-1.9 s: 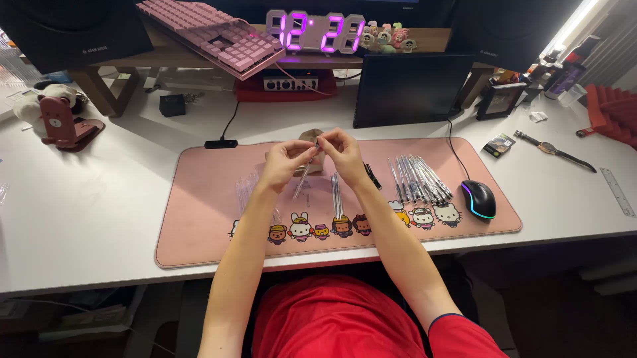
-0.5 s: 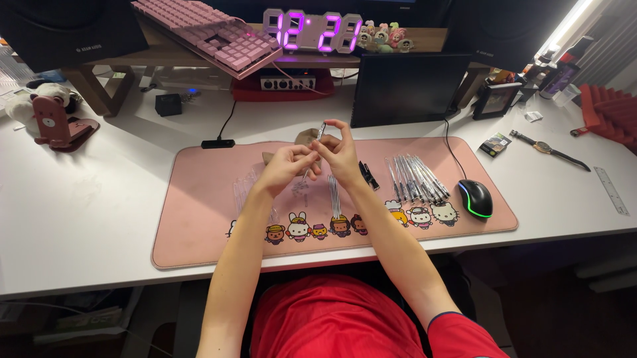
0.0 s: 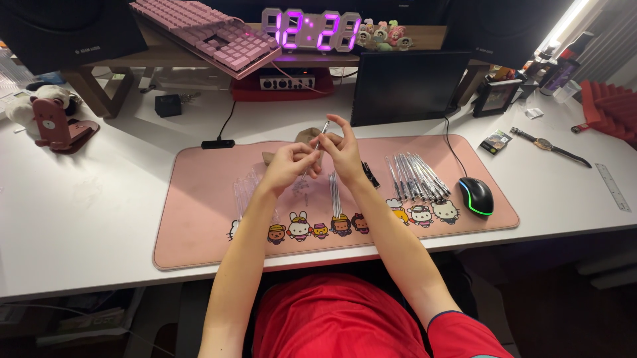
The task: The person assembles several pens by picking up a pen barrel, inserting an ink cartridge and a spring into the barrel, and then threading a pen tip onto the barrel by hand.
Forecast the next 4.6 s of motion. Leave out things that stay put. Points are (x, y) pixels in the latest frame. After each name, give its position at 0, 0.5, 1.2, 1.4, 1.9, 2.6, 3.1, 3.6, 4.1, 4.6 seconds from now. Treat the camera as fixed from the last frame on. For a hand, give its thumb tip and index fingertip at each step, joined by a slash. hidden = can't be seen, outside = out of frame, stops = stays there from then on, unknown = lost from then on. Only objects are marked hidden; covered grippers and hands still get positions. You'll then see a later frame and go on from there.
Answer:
clear pen with black clicker: (316, 147) (314, 143) (289, 139) (301, 145) (297, 142) (296, 141) (300, 139) (309, 137) (292, 131) (313, 145)
left hand: (320, 153)/(319, 155) (313, 147)/(311, 143) (278, 125)/(281, 130) (298, 130)/(299, 136) (287, 130)/(290, 135) (285, 128)/(285, 136) (288, 128)/(288, 136) (304, 138)/(299, 134) (295, 132)/(294, 131) (307, 144)/(313, 140)
right hand: (321, 136)/(328, 115) (325, 131)/(331, 116) (313, 145)/(301, 131) (317, 143)/(301, 140) (322, 147)/(298, 136) (333, 135)/(301, 139) (336, 132)/(308, 138) (328, 131)/(320, 125) (311, 143)/(311, 135) (321, 134)/(314, 132)

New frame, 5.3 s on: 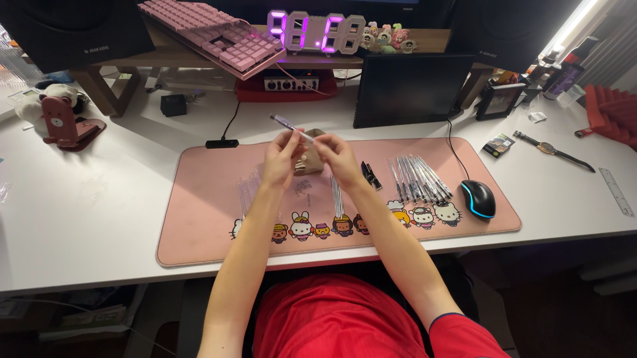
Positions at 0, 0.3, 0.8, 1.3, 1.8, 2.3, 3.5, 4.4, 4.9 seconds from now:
clear pen with black clicker: (296, 130) (309, 145) (323, 131) (294, 131) (319, 146) (329, 132) (402, 158) hidden hidden
brown patterned sock: (308, 161) (308, 161) (308, 161) (308, 161) (308, 161) (308, 161) (308, 161) (308, 161) (309, 144)
left hand: (299, 132)/(302, 130) (310, 139)/(317, 140) (261, 124)/(301, 130) (302, 135)/(303, 135) (314, 148)/(321, 149) (282, 125)/(304, 133) (309, 141)/(317, 147) (241, 171)/(231, 178) (236, 196)/(230, 202)
right hand: (315, 143)/(313, 137) (327, 133)/(312, 129) (340, 128)/(338, 132) (316, 143)/(315, 140) (324, 133)/(317, 131) (343, 126)/(338, 126) (398, 151)/(398, 141) (345, 156)/(345, 147) (282, 167)/(283, 159)

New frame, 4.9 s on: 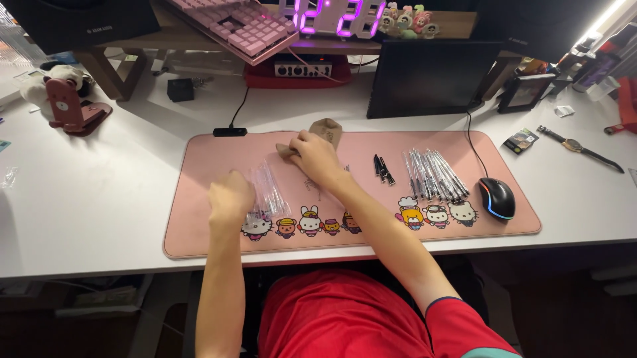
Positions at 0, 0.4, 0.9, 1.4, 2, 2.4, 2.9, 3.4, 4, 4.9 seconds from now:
brown patterned sock: (320, 137) (313, 148) (324, 127) (314, 138) (299, 121) (299, 92) (317, 133) (320, 131) (307, 127) (315, 128)
clear empty pen barrel: hidden (235, 165) (291, 105) (292, 118) (259, 106) (253, 105) (314, 117) (326, 115) (333, 121) (340, 121)
left hand: (243, 186)/(237, 192) (236, 169)/(235, 183) (289, 109)/(293, 100) (299, 129)/(295, 123) (267, 120)/(266, 115) (264, 119)/(260, 114) (311, 128)/(310, 116) (327, 131)/(324, 124) (330, 141)/(325, 134) (321, 128)/(325, 149)
right hand: (290, 158)/(292, 150) (321, 148)/(323, 134) (340, 124)/(344, 119) (329, 144)/(321, 116) (291, 103)/(298, 98) (338, 71)/(340, 66) (328, 121)/(335, 121) (328, 125)/(330, 114) (329, 128)/(327, 126) (335, 123)/(332, 119)

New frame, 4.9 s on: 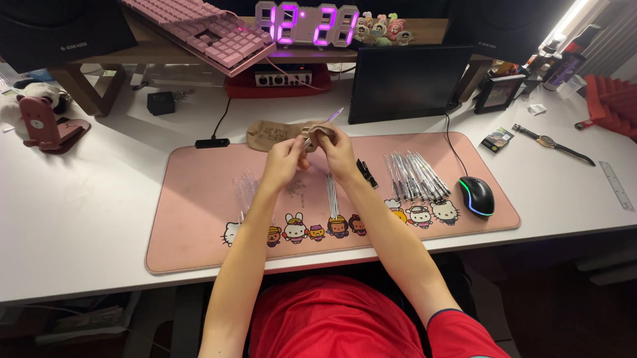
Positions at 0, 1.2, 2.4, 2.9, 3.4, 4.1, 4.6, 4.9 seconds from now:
clear empty pen barrel: (321, 127) (300, 138) (293, 124) (293, 132) (311, 132) (312, 137) stops
left hand: (303, 136)/(308, 156) (307, 139)/(301, 140) (294, 127)/(291, 122) (294, 128)/(297, 133) (314, 143)/(309, 147) stops
right hand: (317, 130)/(314, 126) (328, 122)/(327, 117) (318, 125)/(316, 123) (318, 124)/(315, 122) (316, 126)/(312, 126) (327, 121)/(323, 118) (319, 124)/(319, 120) (316, 128)/(315, 122)

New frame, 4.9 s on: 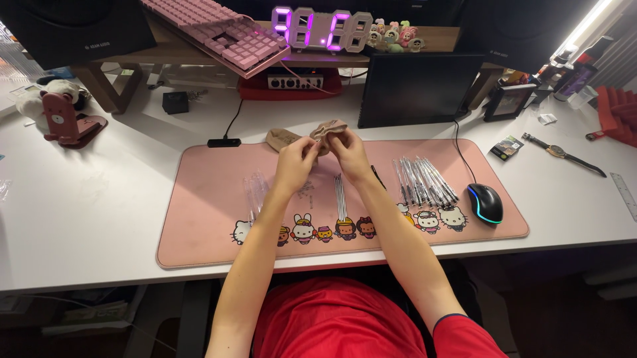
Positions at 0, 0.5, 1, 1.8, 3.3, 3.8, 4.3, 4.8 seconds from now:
clear empty pen barrel: (318, 142) (319, 144) (319, 142) (310, 135) (278, 122) stops
left hand: (320, 145)/(322, 150) (317, 145)/(317, 153) (317, 144)/(319, 152) (317, 137)/(318, 126) (276, 119)/(281, 120) stops
right hand: (326, 131)/(325, 125) (329, 127)/(330, 123) (329, 128)/(331, 124) (335, 128)/(336, 123) (337, 117)/(336, 111) (305, 156)/(305, 153) (310, 195)/(311, 197) (329, 138)/(325, 122)

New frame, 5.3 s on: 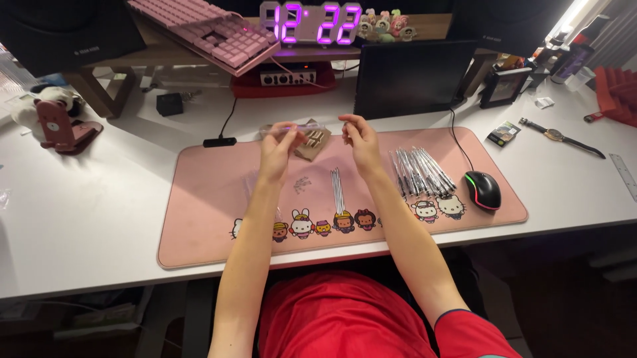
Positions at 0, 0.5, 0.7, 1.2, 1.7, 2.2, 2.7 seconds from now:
clear empty pen barrel: (284, 129) (300, 128) (300, 128) (302, 128) (320, 142) (318, 147) (318, 147)
left hand: (297, 126)/(296, 125) (294, 126)/(300, 125) (293, 126)/(300, 125) (294, 127)/(300, 125) (317, 141)/(323, 134) (319, 148)/(323, 140) (316, 147)/(320, 139)

